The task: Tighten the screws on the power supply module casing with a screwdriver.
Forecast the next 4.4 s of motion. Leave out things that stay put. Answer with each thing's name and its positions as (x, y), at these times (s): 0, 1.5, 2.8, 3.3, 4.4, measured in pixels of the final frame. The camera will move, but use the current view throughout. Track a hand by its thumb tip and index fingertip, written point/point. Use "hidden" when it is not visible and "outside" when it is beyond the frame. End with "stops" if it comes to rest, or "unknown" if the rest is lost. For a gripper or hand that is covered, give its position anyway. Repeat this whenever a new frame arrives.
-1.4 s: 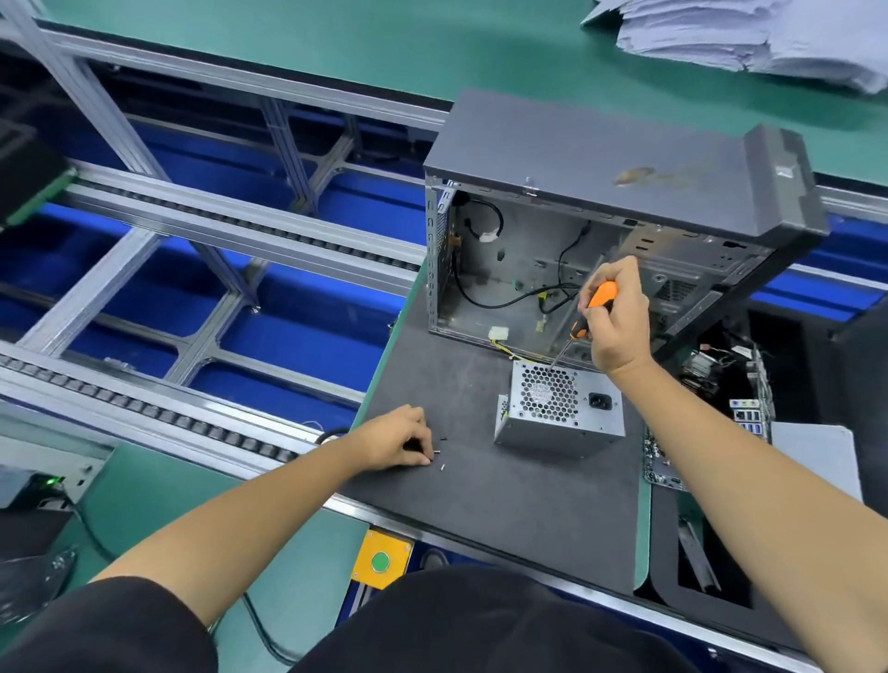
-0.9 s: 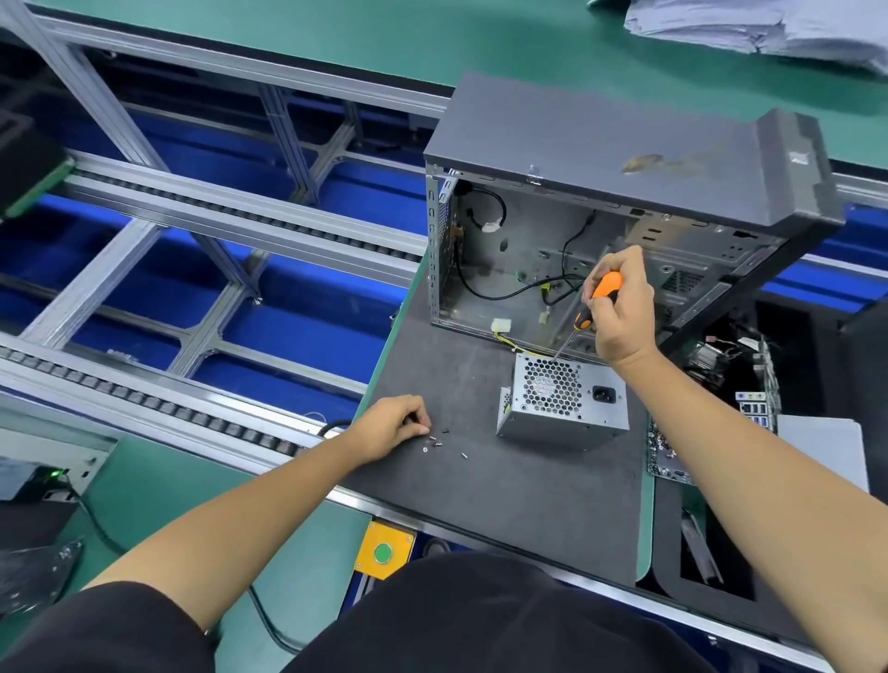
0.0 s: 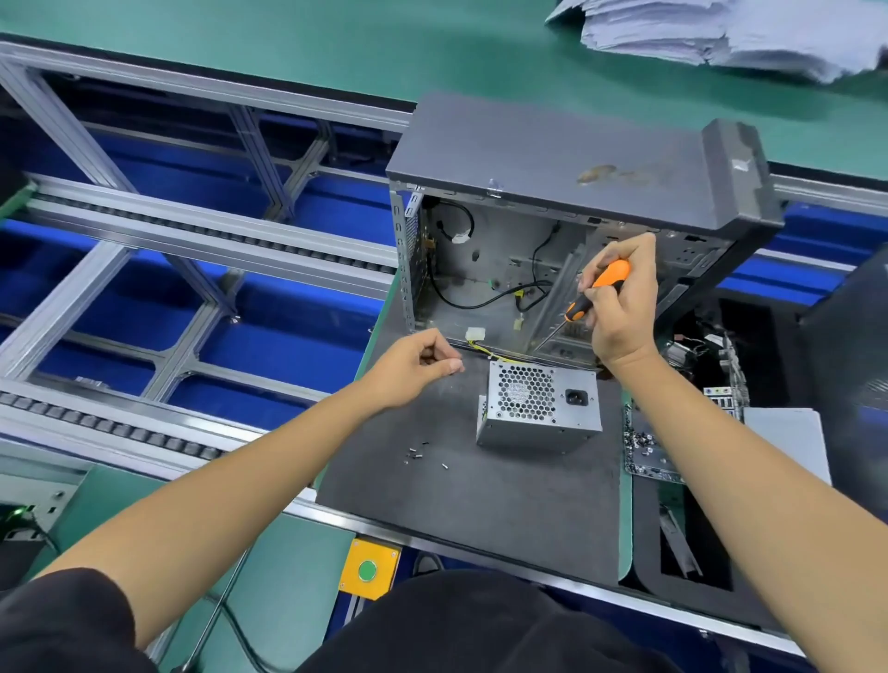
orange-handled screwdriver: (583, 303) (585, 311) (590, 318) (602, 319) (635, 339)
small metal screw: (461, 368) (538, 363) (553, 368) (562, 363) (593, 387)
left hand: (459, 365)/(452, 363) (534, 373)/(533, 359) (549, 377)/(549, 353) (552, 362)/(551, 348) (598, 368)/(582, 370)
right hand: (597, 284)/(602, 251) (581, 292)/(591, 281) (588, 301)/(588, 289) (602, 302)/(602, 290) (635, 319)/(633, 312)

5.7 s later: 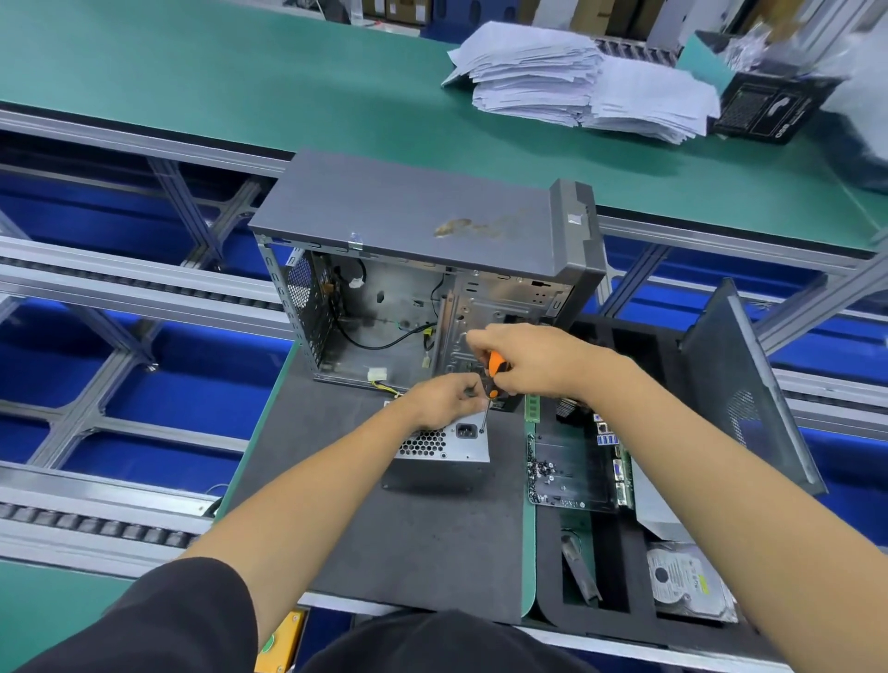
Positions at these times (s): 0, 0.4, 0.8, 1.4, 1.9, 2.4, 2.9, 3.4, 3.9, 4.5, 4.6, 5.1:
left hand: (490, 403)/(483, 400) (470, 424)/(480, 406) (470, 432)/(484, 409) (466, 425)/(478, 411) (467, 424)/(479, 406) (466, 424)/(476, 406) (470, 422)/(472, 416) (466, 424)/(469, 404) (467, 425)/(466, 403) (465, 423)/(463, 403) stops
right hand: (495, 374)/(490, 365) (496, 379)/(500, 370) (493, 378)/(486, 368) (504, 383)/(480, 375) (489, 380)/(483, 370) (489, 379)/(479, 367) (487, 388)/(470, 379) (491, 379)/(481, 368) (497, 379)/(478, 366) (487, 378)/(473, 371) (489, 372)/(474, 361) (494, 383)/(474, 375)

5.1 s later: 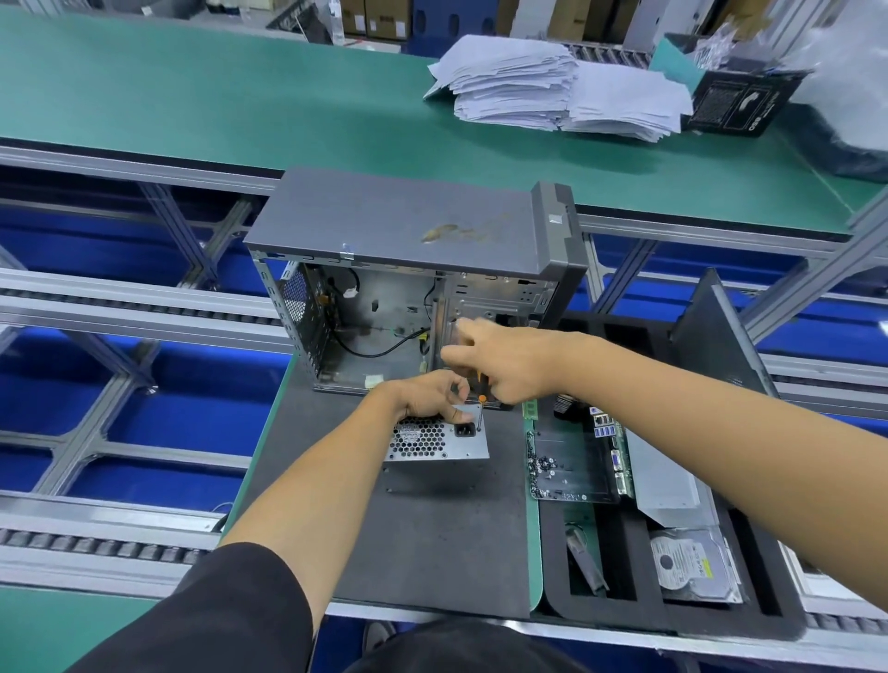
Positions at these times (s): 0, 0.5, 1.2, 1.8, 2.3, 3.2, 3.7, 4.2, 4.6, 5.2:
orange-handled screwdriver: (483, 389) (476, 385) (474, 388) (485, 391) (483, 391) (432, 394) (432, 397) (437, 386) (430, 371) (425, 365)
small metal screw: hidden hidden hidden hidden hidden hidden (324, 512) (337, 447) (386, 415) (401, 407)
left hand: (469, 423)/(456, 407) (467, 424)/(459, 411) (469, 422)/(460, 412) (465, 424)/(455, 405) (465, 424)/(461, 405) (319, 509)/(311, 496) (323, 510)/(321, 509) (336, 451)/(331, 449) (374, 411)/(377, 410) (394, 416)/(395, 411)
right hand: (488, 381)/(468, 373) (481, 383)/(462, 375) (474, 389)/(457, 380) (476, 376)/(475, 374) (485, 378)/(480, 376) (437, 378)/(429, 375) (438, 380)/(430, 377) (448, 367)/(440, 362) (443, 355)/(442, 346) (439, 352)/(441, 342)

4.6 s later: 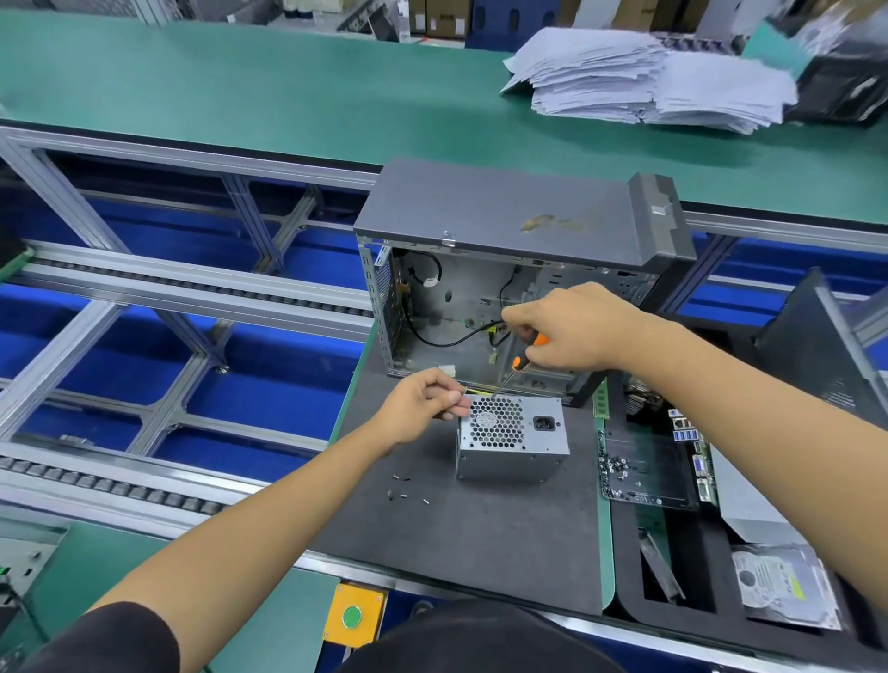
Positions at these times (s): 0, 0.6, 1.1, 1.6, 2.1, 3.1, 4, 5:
orange-handled screwdriver: (523, 358) (519, 352) (527, 353) (543, 360) (550, 368) (551, 381) (547, 378) (539, 377)
small metal screw: (466, 401) (482, 395) (494, 396) (505, 399) (523, 409) (534, 421) (526, 420) (526, 420)
left hand: (454, 396)/(457, 395) (475, 403)/(477, 398) (486, 402)/(485, 398) (498, 402)/(499, 397) (520, 409)/(526, 405) (541, 427)/(539, 419) (529, 386)/(513, 401) (549, 396)/(527, 403)
right hand: (536, 343)/(537, 334) (533, 340)/(536, 330) (540, 340)/(545, 331) (554, 346)/(559, 337) (560, 357)/(560, 346) (556, 372)/(548, 363) (547, 377)/(534, 363) (551, 370)/(531, 368)

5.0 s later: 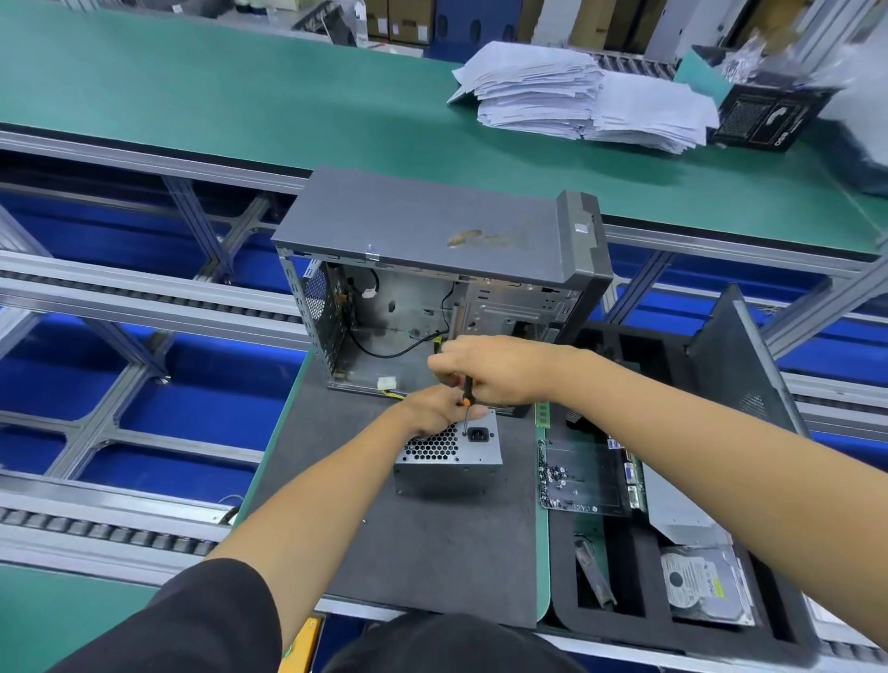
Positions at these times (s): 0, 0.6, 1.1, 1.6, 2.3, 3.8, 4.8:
right hand: (480, 385)/(459, 384) (461, 383)/(453, 375) (477, 388)/(452, 378) (463, 374)/(454, 367) (459, 381)/(450, 370) (462, 371)/(456, 366) (471, 374)/(456, 365)

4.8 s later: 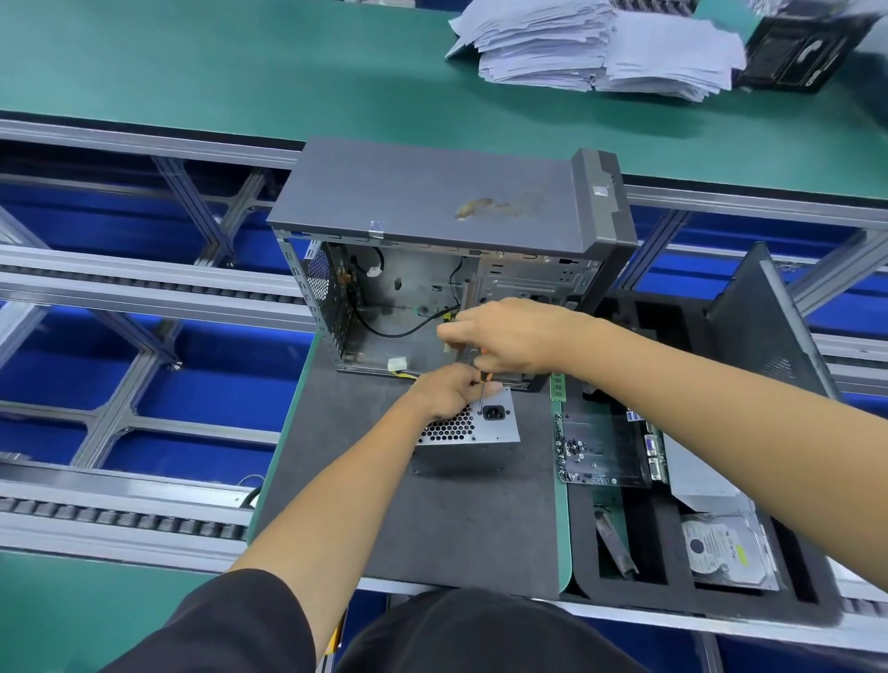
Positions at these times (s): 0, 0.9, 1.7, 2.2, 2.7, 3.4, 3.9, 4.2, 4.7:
orange-handled screwdriver: (484, 375) (490, 375) (484, 395) (465, 366) (479, 363) (497, 363) (491, 363) (472, 355) (468, 356)
left hand: (501, 382)/(471, 396) (497, 388)/(484, 401) (502, 387)/(484, 395) (358, 445)/(351, 440) (346, 471)/(352, 457) (431, 398)/(436, 406) (425, 397)/(436, 402) (420, 397)/(425, 404) (407, 373)/(428, 394)
right hand: (486, 354)/(470, 345) (488, 367)/(491, 364) (484, 370)/(484, 351) (467, 348)/(479, 346) (490, 352)/(496, 347) (515, 359)/(521, 349) (507, 374)/(513, 369) (481, 365)/(488, 364) (480, 364)/(485, 363)

